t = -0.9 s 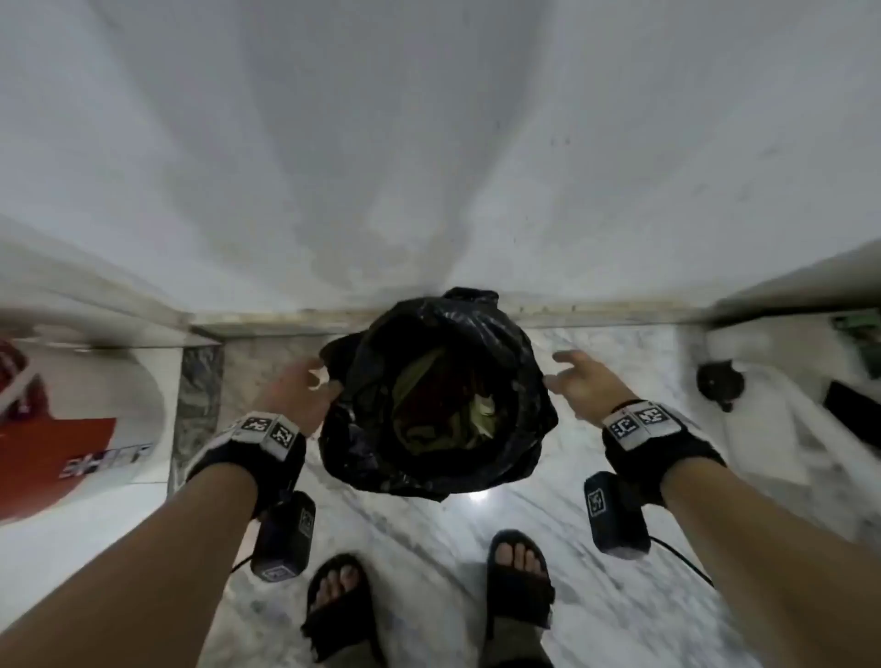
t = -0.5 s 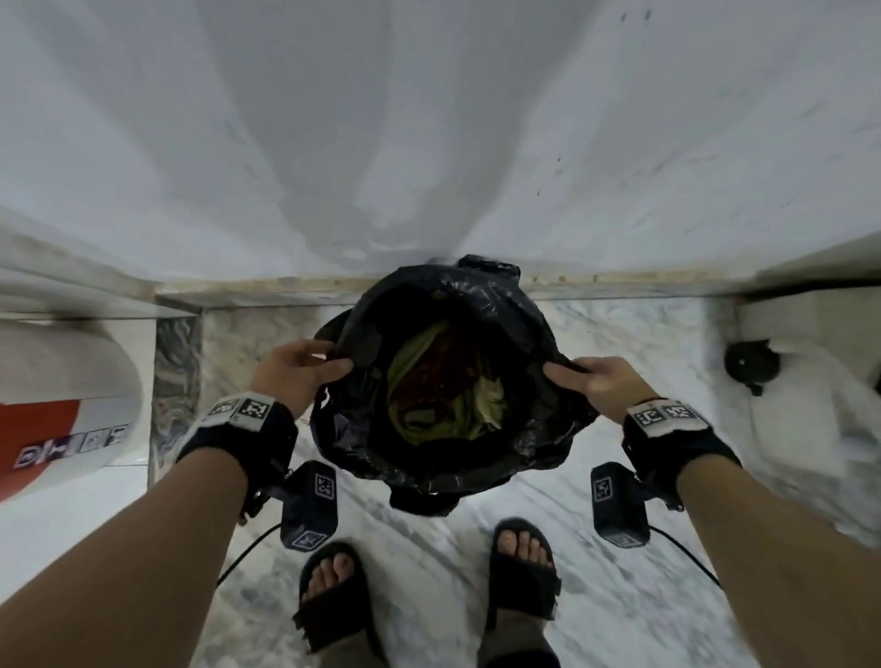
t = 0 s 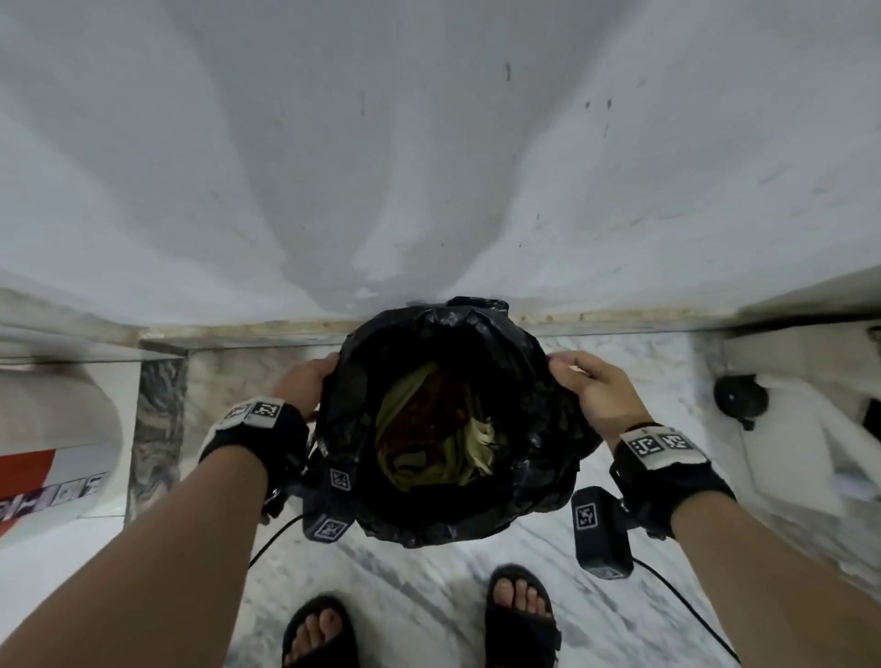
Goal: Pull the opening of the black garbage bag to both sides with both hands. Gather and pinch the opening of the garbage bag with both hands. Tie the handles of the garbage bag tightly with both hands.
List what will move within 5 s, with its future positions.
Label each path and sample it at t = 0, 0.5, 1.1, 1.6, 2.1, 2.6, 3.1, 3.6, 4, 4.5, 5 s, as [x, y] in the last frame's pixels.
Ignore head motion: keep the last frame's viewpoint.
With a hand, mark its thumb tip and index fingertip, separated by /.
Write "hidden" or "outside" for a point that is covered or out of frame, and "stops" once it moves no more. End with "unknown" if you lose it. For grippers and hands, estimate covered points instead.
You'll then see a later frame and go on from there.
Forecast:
black garbage bag: [452, 421] [433, 416] [432, 483] [444, 499] [490, 452] [483, 478] [456, 463] [435, 466] [423, 458] [429, 447] [442, 431]
left hand: [338, 355]/[347, 369] [282, 306]/[290, 294] [194, 536]/[203, 548] [126, 450]/[145, 446] [439, 382]/[462, 357] [479, 386]/[503, 365] [460, 377]/[485, 378] [416, 391]/[417, 398] [400, 373]/[461, 371] [373, 326]/[363, 341] [431, 311]/[417, 329]
right hand: [552, 365]/[544, 367] [538, 344]/[530, 326] [664, 546]/[671, 557] [742, 435]/[743, 423] [580, 281]/[603, 307] [461, 352]/[408, 333] [462, 371]/[416, 358] [417, 393]/[382, 315] [435, 322]/[418, 279] [458, 394]/[496, 387] [500, 327]/[503, 333]

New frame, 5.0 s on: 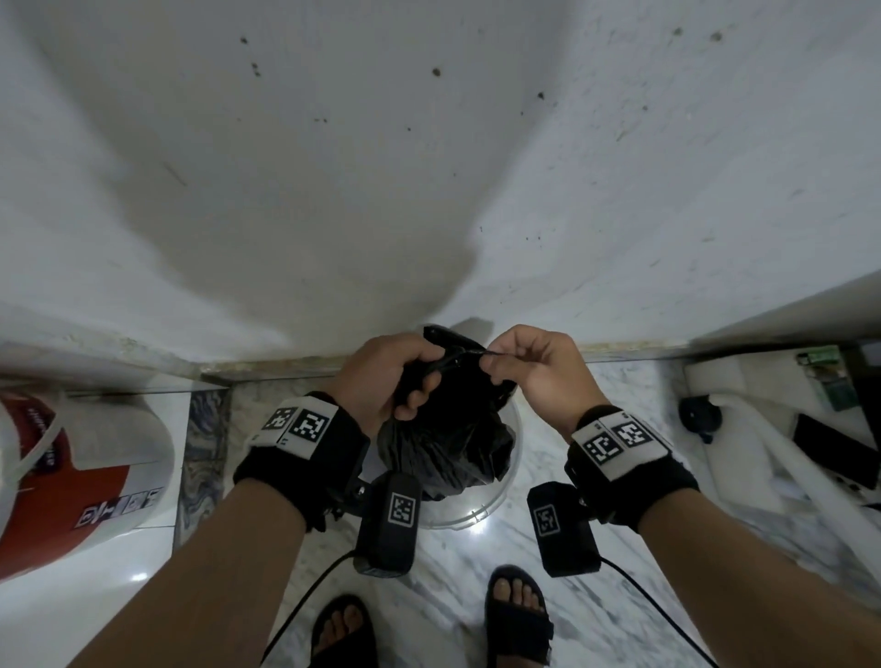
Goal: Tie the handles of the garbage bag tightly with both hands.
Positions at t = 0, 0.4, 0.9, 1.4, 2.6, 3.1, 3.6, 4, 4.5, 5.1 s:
black garbage bag: [449, 427] [453, 433] [438, 433] [447, 431] [454, 430] [449, 435] [443, 438] [442, 439] [449, 447] [447, 436]
left hand: [440, 353]/[432, 364] [439, 348]/[447, 366] [417, 361]/[414, 376] [392, 339]/[396, 352] [374, 361]/[370, 372] [364, 387]/[365, 381] [396, 366]/[410, 369] [392, 370]/[433, 363] [464, 378]/[467, 378] [398, 373]/[401, 377]
right hand: [485, 361]/[486, 365] [451, 371]/[448, 374] [432, 377]/[427, 365] [461, 391]/[461, 389] [534, 354]/[538, 371] [510, 408]/[513, 404] [469, 377]/[470, 403] [476, 391]/[449, 350] [456, 393]/[453, 380] [495, 367]/[502, 380]

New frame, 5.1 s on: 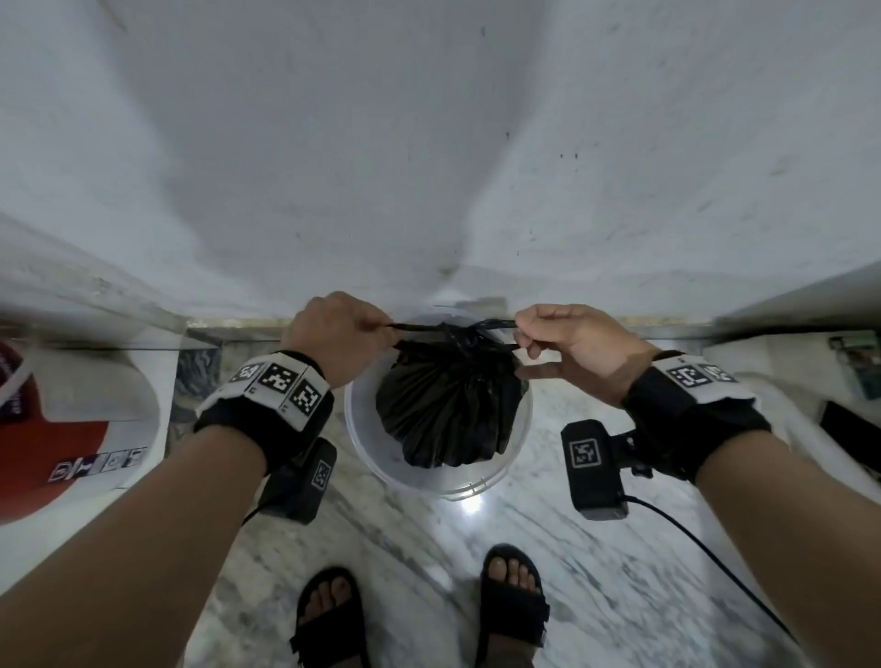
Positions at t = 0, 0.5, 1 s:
left hand: [399, 325]/[402, 332] [402, 368]/[399, 386] [402, 373]/[405, 382]
right hand: [510, 322]/[517, 336] [552, 348]/[549, 353] [569, 354]/[568, 359]

